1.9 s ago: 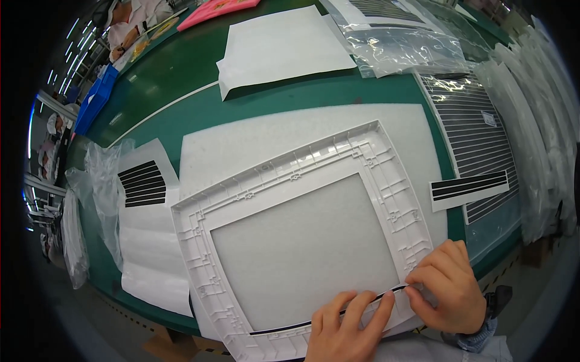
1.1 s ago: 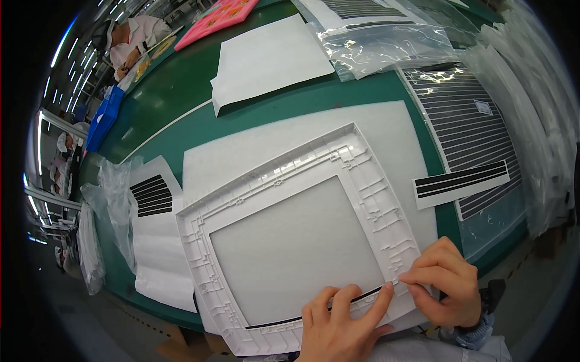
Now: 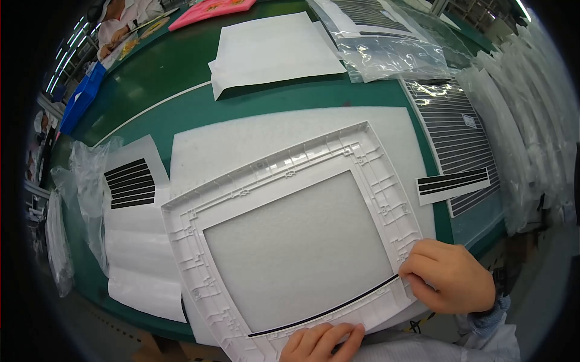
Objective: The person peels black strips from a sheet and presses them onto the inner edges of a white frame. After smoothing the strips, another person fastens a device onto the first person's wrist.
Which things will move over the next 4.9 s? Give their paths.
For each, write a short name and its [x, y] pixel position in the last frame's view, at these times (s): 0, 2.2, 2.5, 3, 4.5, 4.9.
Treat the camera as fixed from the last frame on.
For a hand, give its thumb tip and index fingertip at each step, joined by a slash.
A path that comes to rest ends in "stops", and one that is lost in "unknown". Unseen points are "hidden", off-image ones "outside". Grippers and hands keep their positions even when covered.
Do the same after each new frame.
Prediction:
white plastic frame: [295, 246] [308, 253] [306, 255] [295, 254] [288, 179] [301, 230]
black adhesive strip: [330, 311] hidden hidden [290, 328] [225, 329] [227, 262]
left hand: [348, 335]/[360, 328] [371, 351]/[378, 338] [370, 350]/[373, 339] [366, 350]/[366, 342] [265, 360]/[259, 333] [203, 282]/[218, 255]
right hand: [413, 277]/[411, 273] [285, 330]/[285, 324] [266, 338]/[267, 334] [367, 300]/[360, 299] [430, 333]/[424, 303] [409, 304]/[397, 303]

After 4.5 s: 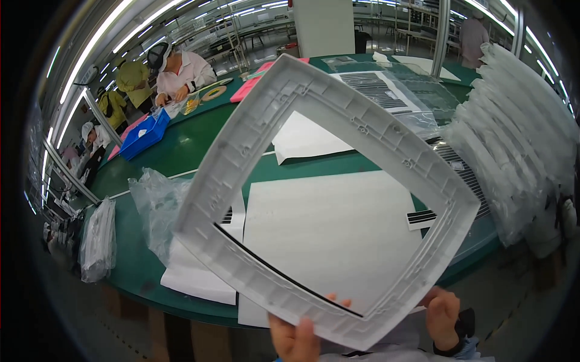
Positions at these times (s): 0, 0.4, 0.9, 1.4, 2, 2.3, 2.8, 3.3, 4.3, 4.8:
white plastic frame: [326, 204] [332, 246] [336, 250] stops
white backing sheet with black strips: [195, 271] [195, 271] [195, 271] [201, 241] [255, 295] [273, 301] [288, 296] [293, 296] [311, 290] [294, 291]
black adhesive strip: [283, 276] [283, 253] [311, 260] stops
left hand: [300, 310]/[299, 294] [265, 267]/[276, 257] [172, 285]/[160, 276] [185, 272]/[165, 271] [261, 347]/[263, 324] [259, 332]/[255, 320] [280, 332]/[274, 324] [283, 334]/[278, 329] [282, 333]/[275, 322] [265, 327]/[268, 324]
right hand: [422, 310]/[417, 290] [415, 310]/[403, 306] [498, 247]/[493, 246] [269, 330]/[248, 306] [304, 339]/[289, 333] [316, 361]/[302, 353] [276, 330]/[268, 325] [283, 328]/[274, 323] [283, 321]/[279, 317] [277, 319]/[276, 316]

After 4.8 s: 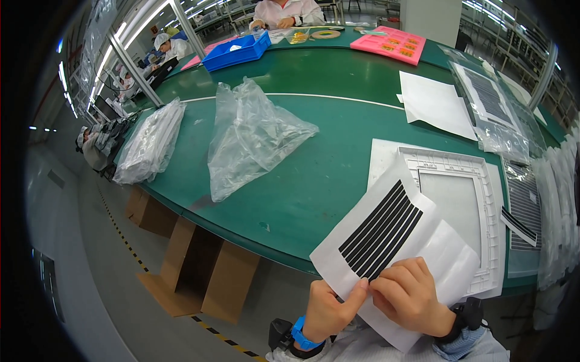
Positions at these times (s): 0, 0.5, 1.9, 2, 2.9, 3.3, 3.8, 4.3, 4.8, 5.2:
white backing sheet with black strips: [399, 252] [315, 243] [317, 190] stops
black adhesive strip: [401, 244] hidden [436, 332] [451, 331] [467, 294] [454, 297] [453, 301] stops
left hand: [364, 283]/[365, 281] [263, 204]/[264, 198] [419, 335]/[433, 326] [423, 335]/[441, 323] [418, 298]/[417, 291] [425, 307]/[411, 293] [424, 310]/[417, 291] [426, 311]/[416, 293] unknown

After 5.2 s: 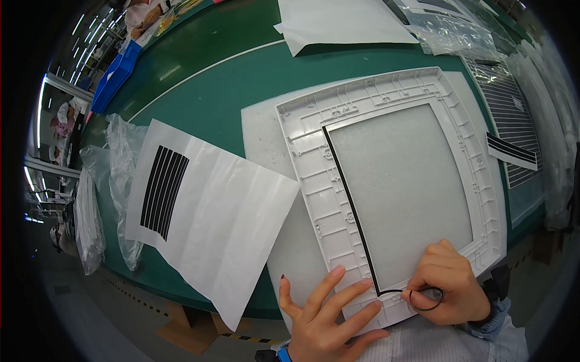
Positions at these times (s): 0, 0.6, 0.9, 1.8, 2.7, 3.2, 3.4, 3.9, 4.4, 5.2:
white plastic frame: [403, 191] [408, 190] [406, 189] [407, 188] [415, 188] [414, 186] [414, 186] [413, 186] [412, 186] [419, 190]
black adhesive strip: [431, 310] [433, 310] [433, 310] [431, 305] [435, 276] [431, 273] [430, 274] [430, 274] [430, 273] [437, 269]
right hand: [411, 293]/[416, 294] [411, 294]/[417, 295] [410, 294]/[418, 294] [416, 297]/[423, 289] [437, 279]/[445, 274] stops

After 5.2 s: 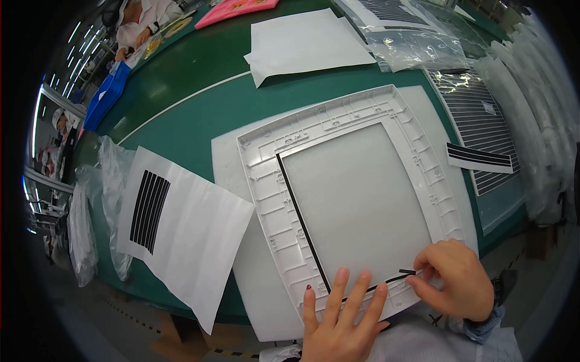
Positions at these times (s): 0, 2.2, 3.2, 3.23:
right hand: [412, 283]/[421, 268] [424, 266]/[432, 263] [434, 259]/[445, 257] [435, 259]/[444, 257]

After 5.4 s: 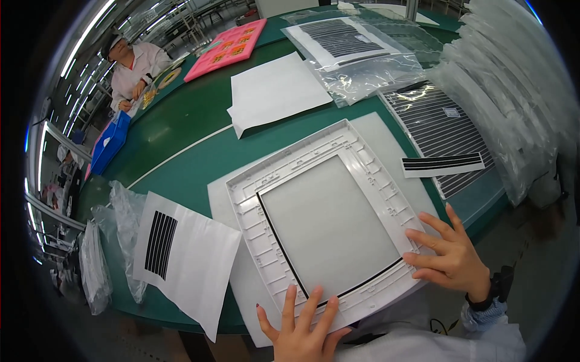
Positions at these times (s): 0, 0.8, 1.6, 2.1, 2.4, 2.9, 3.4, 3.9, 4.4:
white plastic frame: [328, 228] [308, 248] [309, 266] stops
white backing sheet with black strips: [186, 258] [186, 258] [197, 257] [187, 249] [190, 261] [227, 291] [250, 292] [252, 301] [182, 266]
black adhesive strip: [361, 285] [363, 285] [393, 280] stops
black adhesive strip: hidden hidden hidden hidden hidden [208, 281] [203, 298] [209, 277] [365, 190]
left hand: [342, 330]/[336, 301] [203, 333]/[194, 332] [179, 281]/[150, 281] [177, 269]/[155, 272] [161, 279]/[158, 272] [205, 324]/[196, 313] [220, 327]/[209, 321] [189, 306]/[179, 297] [157, 297]/[136, 293]
right hand: [411, 286]/[405, 262] [421, 225]/[422, 214] [355, 63]/[348, 44] [220, 308]/[193, 292] [224, 295]/[201, 300] [228, 325]/[212, 316] [218, 328]/[212, 328] [227, 271]/[226, 267] [386, 183]/[386, 188]

